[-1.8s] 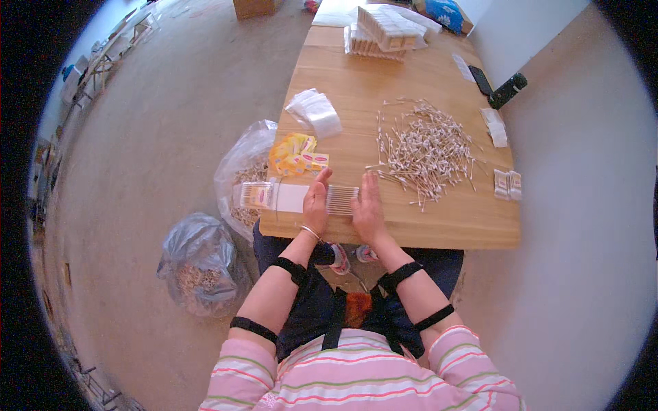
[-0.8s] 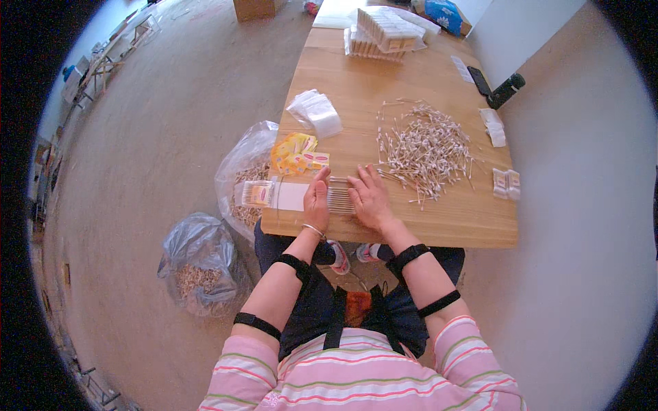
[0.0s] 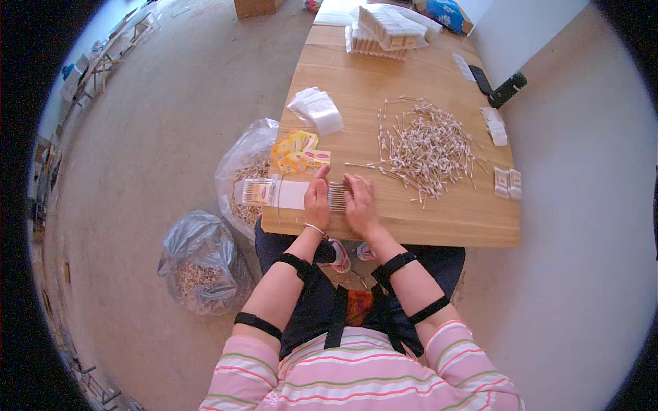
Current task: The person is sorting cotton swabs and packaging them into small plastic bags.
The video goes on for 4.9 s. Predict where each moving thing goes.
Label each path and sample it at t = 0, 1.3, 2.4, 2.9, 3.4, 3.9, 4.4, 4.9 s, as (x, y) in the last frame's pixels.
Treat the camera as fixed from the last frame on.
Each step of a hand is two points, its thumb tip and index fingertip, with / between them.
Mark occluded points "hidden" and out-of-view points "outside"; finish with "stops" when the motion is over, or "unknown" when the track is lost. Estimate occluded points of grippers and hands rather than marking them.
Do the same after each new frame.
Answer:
left hand: (319, 177)/(326, 166) (322, 183)/(327, 173) (342, 230)/(337, 204) (344, 222)/(337, 196) (345, 216)/(337, 193) (341, 213)/(338, 190) (335, 212)/(338, 186) (332, 213)/(336, 184)
right hand: (347, 194)/(346, 176) (329, 228)/(349, 186) (341, 224)/(350, 185) (340, 222)/(350, 185) (339, 220)/(349, 185) (339, 222)/(350, 185) (334, 226)/(350, 185) (334, 225)/(350, 185)

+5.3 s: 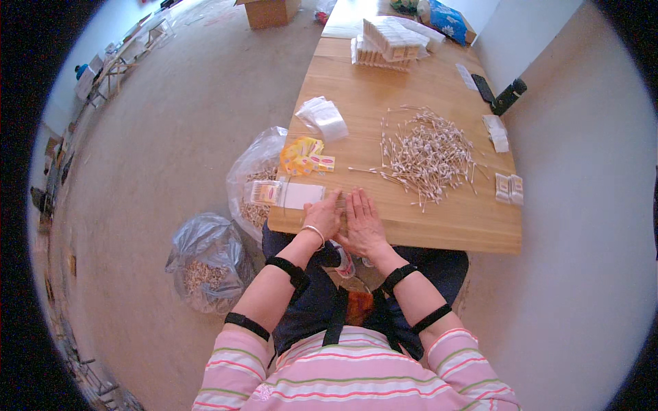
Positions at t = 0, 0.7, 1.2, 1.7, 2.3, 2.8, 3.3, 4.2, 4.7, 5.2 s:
bunch of cotton swabs: (342, 202) (327, 201) (307, 200) (310, 200) (294, 198) (285, 197) (276, 197) hidden hidden hidden
bunch of cotton swabs: hidden hidden hidden hidden hidden hidden hidden hidden (394, 200) (364, 202)
left hand: (338, 212)/(337, 192) (312, 185)/(317, 176) (288, 183)/(297, 176) (299, 187)/(300, 175) (264, 186)/(266, 179) (262, 185)/(269, 180) (256, 181)/(266, 175) (315, 194)/(315, 178) (360, 210)/(362, 203) (349, 203)/(354, 184)
right hand: (334, 232)/(351, 195) (319, 222)/(336, 193) (301, 219)/(318, 189) (302, 220)/(318, 190) (287, 219)/(308, 187) unknown

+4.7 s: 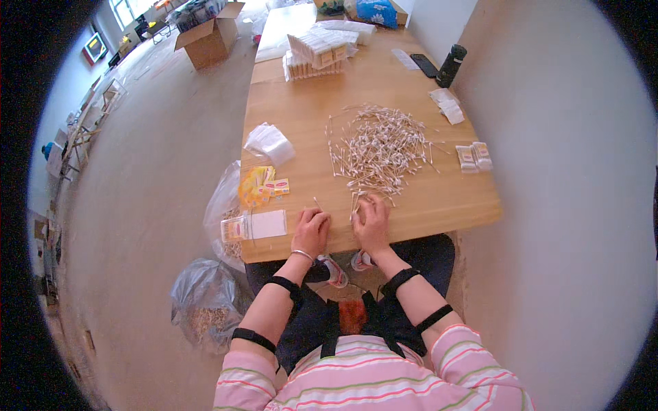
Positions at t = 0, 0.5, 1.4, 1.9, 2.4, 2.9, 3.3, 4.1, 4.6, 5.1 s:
bunch of cotton swabs: (357, 203) (329, 213) (333, 217) (329, 212) (331, 214) (331, 214) (330, 212) (317, 213) stops
left hand: (327, 222)/(327, 215) (316, 218)/(315, 199) (326, 218)/(328, 206) (327, 218)/(319, 198) (327, 219)/(320, 201) (328, 220)/(320, 205) (328, 220)/(319, 202) (306, 218)/(302, 197) (304, 213)/(301, 196) (300, 209)/(299, 197)
right hand: (353, 217)/(358, 205) (334, 215)/(340, 200) (355, 194)/(355, 188) (336, 205)/(334, 194) (354, 197)/(356, 193) (358, 197)/(358, 193) (343, 198)/(341, 193) (319, 222)/(322, 195) (320, 235)/(326, 203) (321, 229)/(320, 201)

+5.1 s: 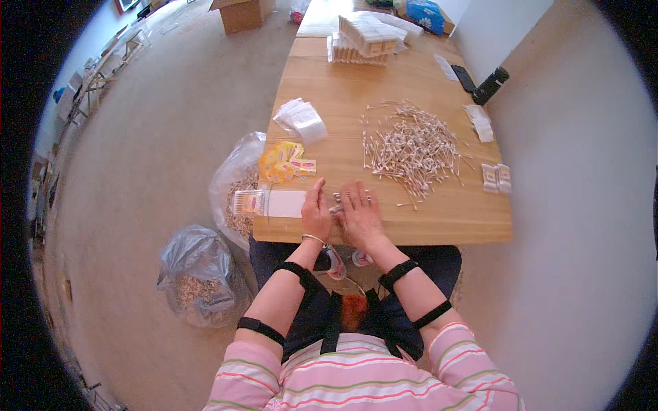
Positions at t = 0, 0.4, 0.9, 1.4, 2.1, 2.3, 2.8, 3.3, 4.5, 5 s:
right hand: (338, 218)/(342, 188) (332, 217)/(339, 186) (332, 215)/(341, 183) (333, 232)/(346, 196) (352, 190)/(363, 170) (357, 183)/(364, 166) (347, 184)/(350, 170) (351, 183)/(350, 171) (330, 219)/(337, 191) (359, 194)/(370, 175)

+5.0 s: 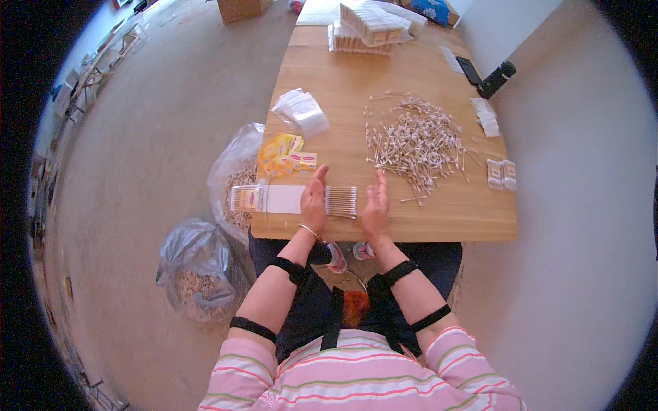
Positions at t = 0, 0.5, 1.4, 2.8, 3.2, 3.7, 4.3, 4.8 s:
left hand: (315, 177)/(323, 167) (315, 179)/(323, 168) (318, 178)/(325, 168) (341, 232)/(335, 207) (341, 229)/(334, 203) (342, 225)/(333, 198) (345, 220)/(334, 196) (345, 216)/(332, 190)
right hand: (363, 189)/(374, 169) (346, 207)/(358, 172) (344, 206)/(359, 179) unknown

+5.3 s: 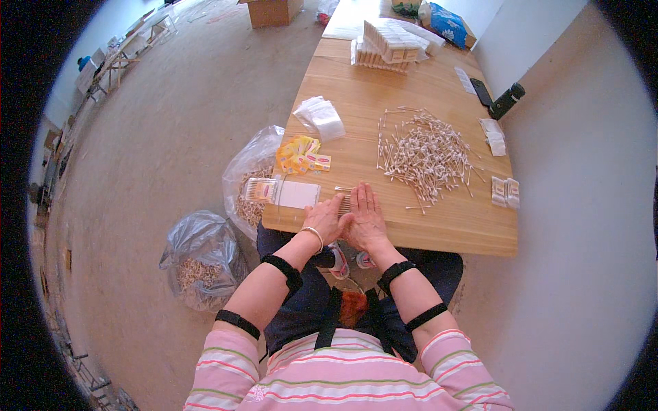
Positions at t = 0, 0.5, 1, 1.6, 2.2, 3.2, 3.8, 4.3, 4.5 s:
bunch of cotton swabs: (345, 201) (347, 201) (344, 204) (334, 209) (308, 198) (291, 194) (281, 194) (277, 193) (275, 194)
left hand: (351, 216)/(341, 194) (349, 212)/(341, 192) (340, 186)/(338, 182) (326, 191)/(329, 182) (293, 179)/(302, 172) (261, 182)/(258, 174) (257, 181)/(262, 176) stops
right hand: (347, 217)/(358, 188) (342, 217)/(358, 187) (335, 224)/(356, 189) (328, 224)/(348, 195) (300, 212)/(319, 188) (284, 210)/(305, 182) (276, 212)/(298, 183) (271, 210)/(294, 182) (270, 213)/(292, 183)

